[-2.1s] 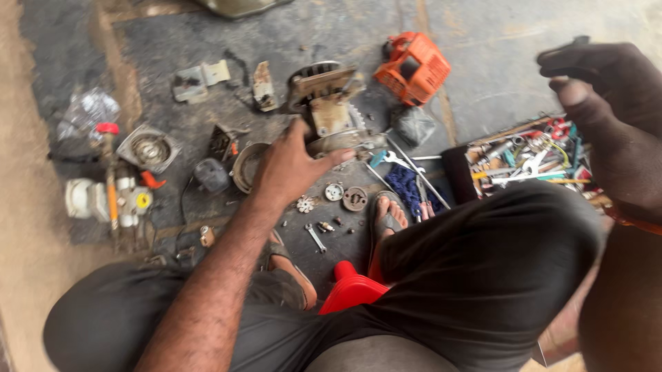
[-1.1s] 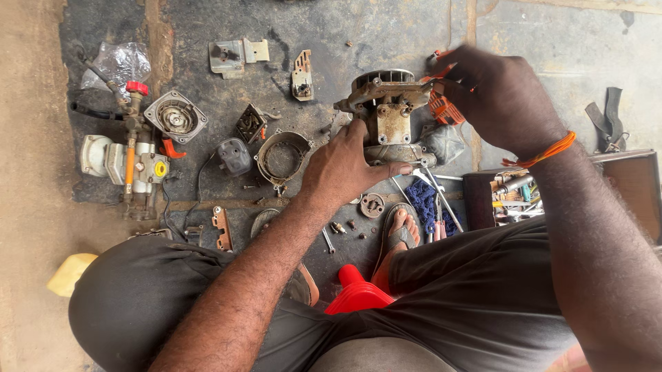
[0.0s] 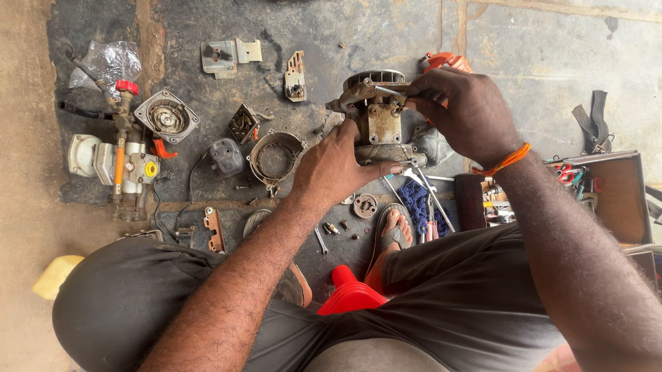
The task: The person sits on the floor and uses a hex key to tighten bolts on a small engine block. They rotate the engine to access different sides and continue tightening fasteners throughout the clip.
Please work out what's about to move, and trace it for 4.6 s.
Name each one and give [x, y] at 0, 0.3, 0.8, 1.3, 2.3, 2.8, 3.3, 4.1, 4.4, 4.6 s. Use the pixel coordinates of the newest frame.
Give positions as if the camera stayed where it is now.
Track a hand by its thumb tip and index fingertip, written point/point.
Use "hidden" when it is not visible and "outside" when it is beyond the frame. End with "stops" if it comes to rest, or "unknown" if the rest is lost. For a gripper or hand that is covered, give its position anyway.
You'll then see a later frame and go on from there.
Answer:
steel hex key: [392, 92] [388, 92] [386, 91] [386, 91] [405, 125] [413, 98] [412, 106] [425, 89] [400, 84] [395, 85]
right hand: [413, 106]/[415, 93] [410, 107]/[414, 94] [409, 107]/[414, 93] [409, 106]/[413, 94] [408, 133]/[405, 119] [422, 97]/[438, 79] [409, 110]/[410, 98] [428, 96]/[427, 82] [416, 101]/[417, 89] [411, 105]/[412, 93]

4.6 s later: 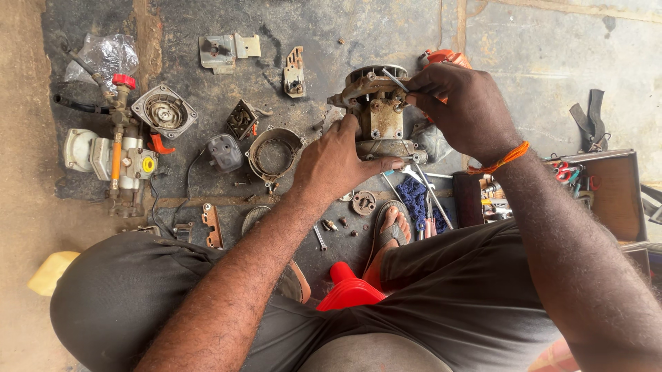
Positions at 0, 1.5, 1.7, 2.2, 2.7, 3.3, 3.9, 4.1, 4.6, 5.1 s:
steel hex key: [396, 81] [410, 110] [422, 91] [414, 100] [431, 54] [404, 79] [398, 80] [389, 85] [408, 119] [410, 94]
right hand: [412, 101]/[413, 89] [417, 119]/[419, 101] [434, 88]/[453, 68] [418, 101]/[420, 91] [449, 77]/[445, 56] [415, 100]/[418, 87] [411, 98]/[414, 88] [405, 99]/[410, 89] [413, 124]/[415, 118] [421, 102]/[416, 82]

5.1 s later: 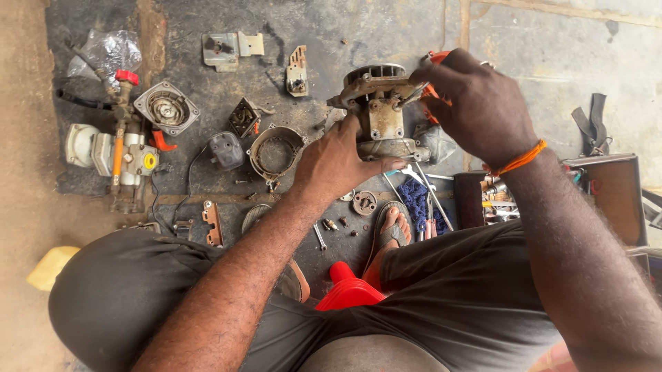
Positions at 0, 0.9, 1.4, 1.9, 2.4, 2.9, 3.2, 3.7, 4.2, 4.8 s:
small metal engine block with flywheel: [382, 114] [384, 114] [380, 114] [385, 119] [384, 148] [384, 131] [384, 124] stops
steel hex key: [413, 94] hidden hidden hidden hidden hidden hidden [492, 6] [416, 58] [385, 87]
left hand: [400, 167]/[352, 124] [403, 166]/[354, 122] [393, 166]/[353, 133] [399, 173]/[354, 139] [399, 204]/[356, 162] [402, 184]/[360, 154] [402, 177]/[363, 144] [395, 168]/[354, 133] [395, 180]/[351, 133] [376, 95]/[364, 72]
right hand: [423, 102]/[419, 82] [425, 97]/[419, 92] [441, 105]/[442, 98] [401, 117]/[402, 109] [393, 116]/[403, 99] [392, 91]/[392, 83] [440, 71]/[437, 62] [517, 49]/[504, 43] [425, 83]/[419, 80] [405, 101]/[410, 92]

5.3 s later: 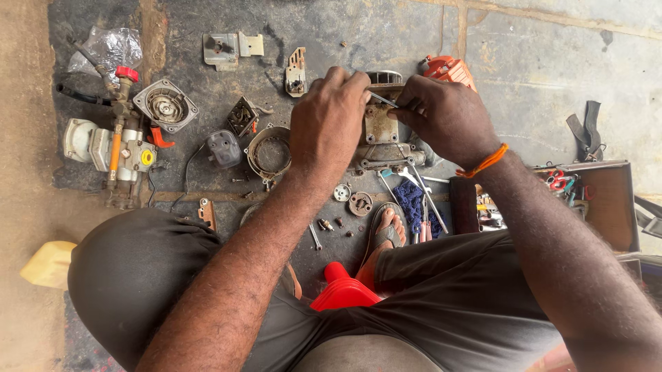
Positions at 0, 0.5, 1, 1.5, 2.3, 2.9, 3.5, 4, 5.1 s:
steel hex key: [383, 99] [382, 107] [396, 119] [405, 106] [398, 121] [391, 104] [383, 103] [393, 118] [400, 126]
left hand: [368, 94]/[361, 84] [369, 109]/[353, 99] [400, 147]/[383, 138] [404, 165]/[379, 135] [402, 153]/[378, 127] [376, 107]/[368, 101] [367, 102]/[359, 99] [389, 134]/[371, 124] [398, 147]/[389, 129]
right hand: [395, 116]/[408, 106] [393, 114]/[399, 101] [400, 114]/[399, 123] [414, 107]/[413, 98] [415, 116]/[412, 103] [408, 110]/[406, 98] [403, 111]/[404, 101] [403, 111]/[403, 103] [412, 111]/[415, 106]

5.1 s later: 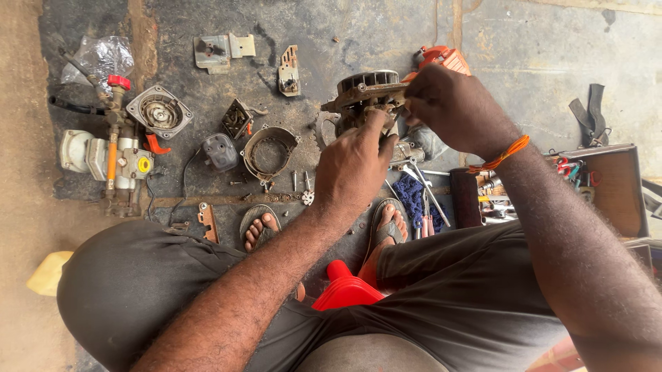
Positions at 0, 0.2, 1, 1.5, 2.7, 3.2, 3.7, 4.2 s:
steel hex key: [395, 121] [393, 123] [396, 142] [400, 107] [401, 106] [389, 101] [387, 101] [388, 115]
left hand: [393, 142]/[383, 125] [393, 142]/[383, 124] [403, 169]/[349, 138] [402, 168]/[351, 135] [380, 134]/[369, 128] [374, 99]/[363, 97] [370, 97]/[360, 93] [376, 130]/[362, 127]
right hand: [406, 104]/[409, 99] [399, 106]/[412, 120] [396, 123]/[413, 121] [408, 107]/[405, 96] [416, 101]/[408, 93] [407, 110]/[404, 98] [409, 108]/[407, 98] [403, 109]/[404, 104]

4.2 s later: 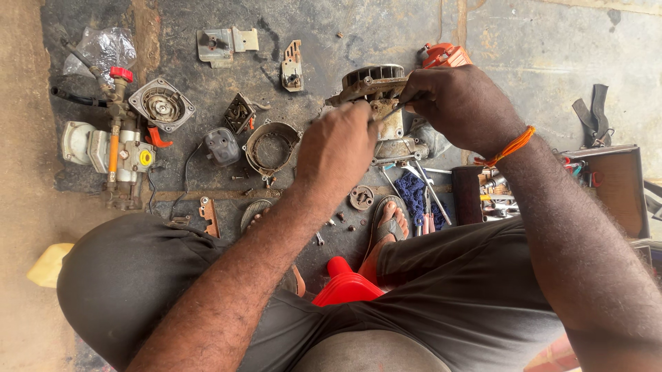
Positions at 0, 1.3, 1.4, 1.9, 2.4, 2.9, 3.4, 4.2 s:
steel hex key: [392, 112] [419, 84] [432, 108] [398, 117] [398, 97] [392, 98] [404, 103] [405, 104]
left hand: [379, 126]/[365, 123] [413, 149]/[379, 132] [419, 136]/[386, 120] [402, 130]/[382, 131] [384, 90]/[373, 97] [378, 91]/[364, 96] [374, 105]/[357, 111] [400, 159]/[379, 135]
right hand: [407, 105]/[408, 100] [420, 95]/[415, 71] [423, 91]/[413, 78] [414, 105]/[407, 101] [414, 105]/[409, 90] [411, 105]/[409, 93] [407, 106]/[405, 100] [416, 109]/[422, 99]

